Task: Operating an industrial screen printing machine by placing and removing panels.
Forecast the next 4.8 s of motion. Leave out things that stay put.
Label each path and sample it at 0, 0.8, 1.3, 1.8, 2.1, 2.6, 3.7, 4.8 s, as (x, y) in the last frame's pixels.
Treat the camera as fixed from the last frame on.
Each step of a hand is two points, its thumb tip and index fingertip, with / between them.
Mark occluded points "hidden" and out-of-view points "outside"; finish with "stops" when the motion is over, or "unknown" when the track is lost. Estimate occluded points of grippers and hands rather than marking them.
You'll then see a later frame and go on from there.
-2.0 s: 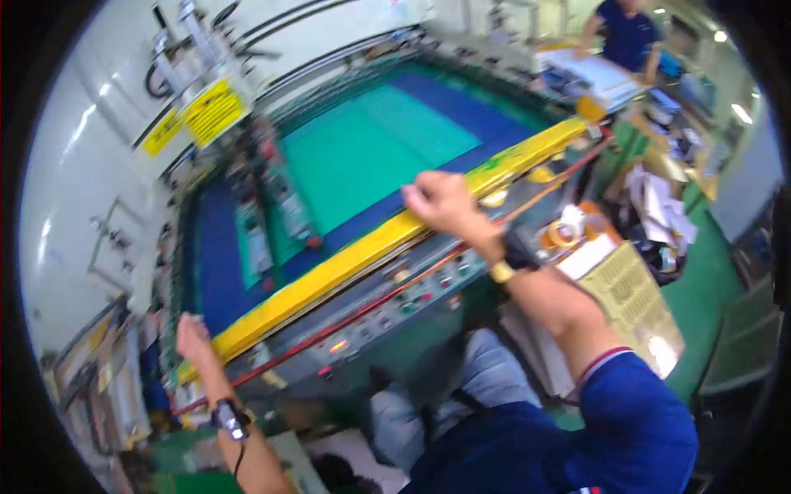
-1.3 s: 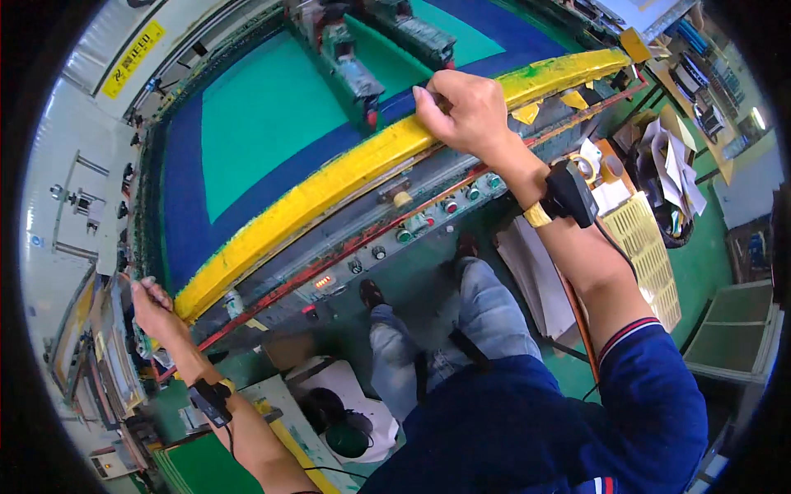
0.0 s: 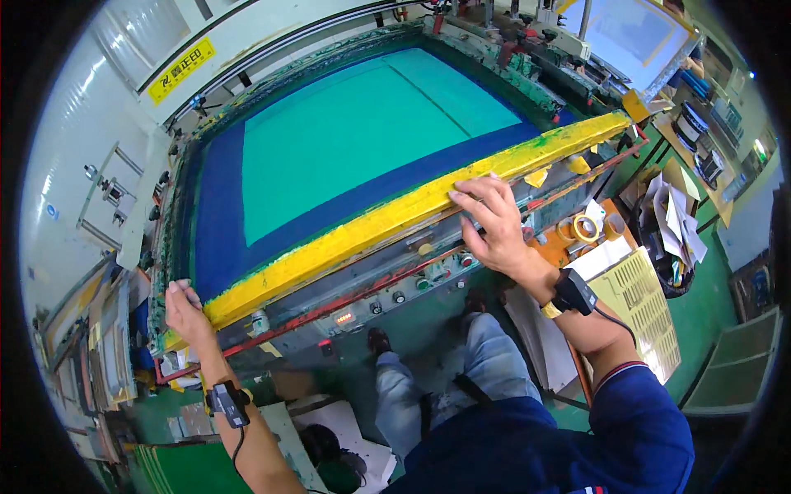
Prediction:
slotted circuit panel, coated green: hidden (346, 177) (365, 187) (333, 167) (319, 169) (320, 285) (289, 270) (338, 146)
left hand: (172, 284)/(188, 283) (240, 219)/(245, 218) (229, 205)/(236, 205) (223, 220)/(232, 223) (208, 278)/(210, 266) (244, 380)/(233, 353) (162, 339)/(161, 308) (261, 189)/(253, 164)
right hand: (470, 217)/(458, 195) (502, 248)/(492, 235) (523, 192)/(514, 178) (443, 58)/(430, 64) (453, 58)/(423, 66) (495, 212)/(477, 180) (513, 83)/(452, 100) (439, 113)/(435, 101)

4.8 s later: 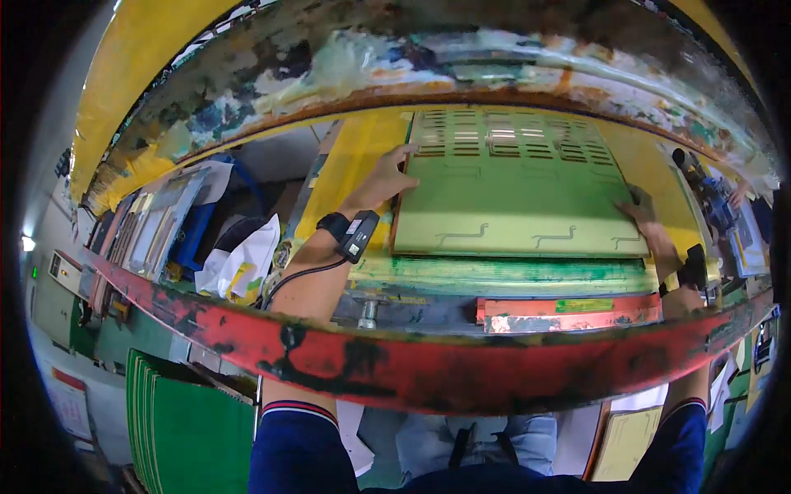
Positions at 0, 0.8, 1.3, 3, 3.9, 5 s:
slotted circuit panel, coated green: (519, 185) (519, 185) (518, 187) (540, 199) (540, 199) hidden
slotted pale yellow circuit panel: (628, 447) (628, 447) (628, 447) (628, 447) (621, 471) (576, 360)
left hand: (419, 184)/(420, 150) (421, 183)/(420, 150) (421, 184)/(420, 151) (422, 402)/(427, 390) (508, 421)/(513, 410) (486, 420)/(494, 396)
right hand: (618, 205)/(616, 188) (618, 202)/(618, 188) (619, 204)/(619, 190) (582, 431)/(593, 415) (580, 461)/(585, 447) (631, 477)/(627, 459)

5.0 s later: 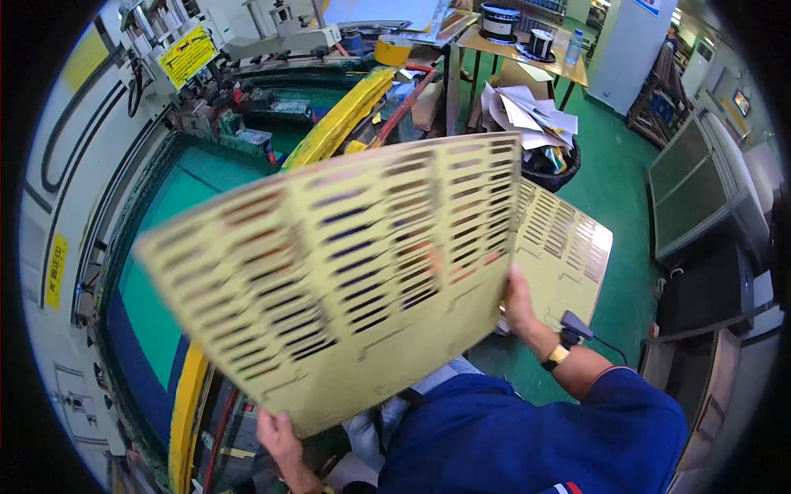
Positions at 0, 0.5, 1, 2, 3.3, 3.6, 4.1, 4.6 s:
slotted pale yellow circuit panel: (358, 278) (311, 397) (331, 384) (332, 385) (326, 384) stops
left hand: (282, 413)/(275, 394) outside/(317, 482) (324, 493)/(324, 477) stops
right hand: (512, 268)/(490, 265) (384, 340)/(380, 336) (401, 342)/(389, 324) (401, 342)/(390, 326) (399, 342)/(390, 327) (399, 344)/(391, 329) (401, 341)/(395, 327) (404, 334)/(399, 324)

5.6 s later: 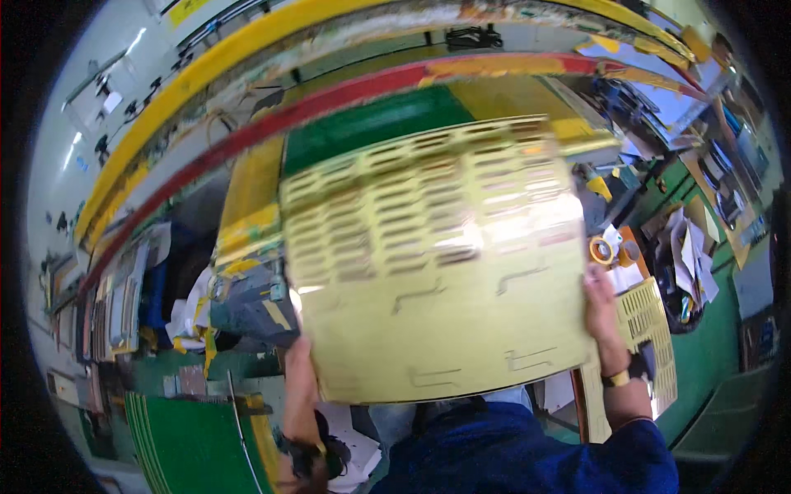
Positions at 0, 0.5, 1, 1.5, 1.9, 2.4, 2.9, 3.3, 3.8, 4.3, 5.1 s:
slotted circuit panel, coated green: (377, 126) (377, 126) (383, 164) (331, 151) (189, 273) (166, 300) (168, 305) (170, 306) (170, 301) (170, 301) (164, 301)
slotted pale yellow circuit panel: (439, 266) (638, 162) (660, 178) (622, 166) (442, 133) (412, 172) (413, 171) (410, 171) (387, 116) (388, 121) (398, 108)
left hand: (302, 334)/(319, 332) (255, 190)/(259, 195) (267, 183)/(268, 183) (211, 229)/(217, 228) (145, 392)/(147, 383) (138, 414)/(143, 409) (139, 417)/(144, 413) (141, 419)/(144, 413) (146, 420)/(149, 416) (147, 418)/(151, 415) (156, 454)/(162, 446)
right hand: (588, 282)/(588, 267) (719, 228)/(716, 224) (720, 217)/(723, 212) (705, 217)/(701, 212) (559, 104)/(557, 104) (520, 110)/(524, 105) (523, 113)/(528, 107) (522, 114)/(527, 107) (526, 110)/(530, 102) (527, 106)/(532, 97) (214, 212)/(218, 221)

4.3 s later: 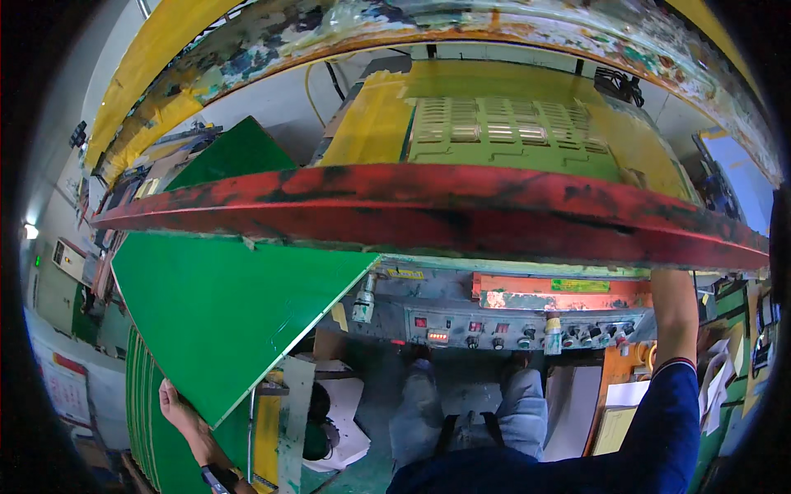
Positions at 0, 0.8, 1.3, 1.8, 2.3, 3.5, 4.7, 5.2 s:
slotted circuit panel, coated green: (231, 278) (239, 314) (538, 344) (323, 429) (160, 485) (165, 429) (202, 420) (202, 420)
slotted pale yellow circuit panel: (513, 146) (537, 145) (537, 145) (537, 145) (537, 145) hidden hidden hidden
left hand: (167, 380)/(172, 377) (172, 428)/(178, 417) (328, 407)/(341, 382) (182, 472)/(191, 454) outside outside outside (287, 353)/(291, 328)
right hand: (655, 198)/(661, 188) (320, 213)/(317, 215) (647, 326)/(590, 297) (519, 341)/(459, 330) (156, 470)/(135, 419) (206, 362)/(181, 344) (225, 381)/(217, 369) (580, 303)/(580, 300)

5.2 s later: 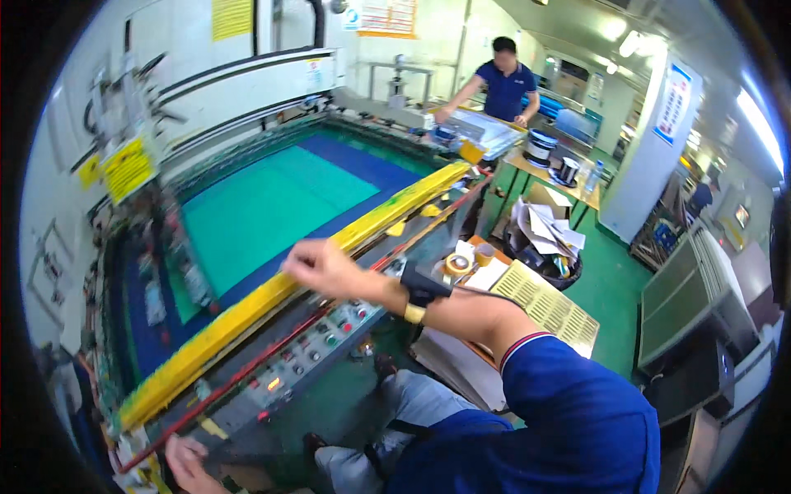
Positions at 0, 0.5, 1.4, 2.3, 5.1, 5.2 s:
slotted pale yellow circuit panel: hidden hidden hidden hidden (233, 255) (243, 271)
left hand: (183, 449)/(173, 432) (117, 361)/(123, 358) (133, 358)/(139, 354) (135, 352)/(140, 347) (155, 301)/(161, 306) (152, 311)/(160, 316)
right hand: (288, 270)/(294, 271) (346, 209)/(358, 220) (363, 205)/(375, 215) (370, 199)/(380, 208) (331, 163)/(324, 167) (311, 152)/(304, 160)

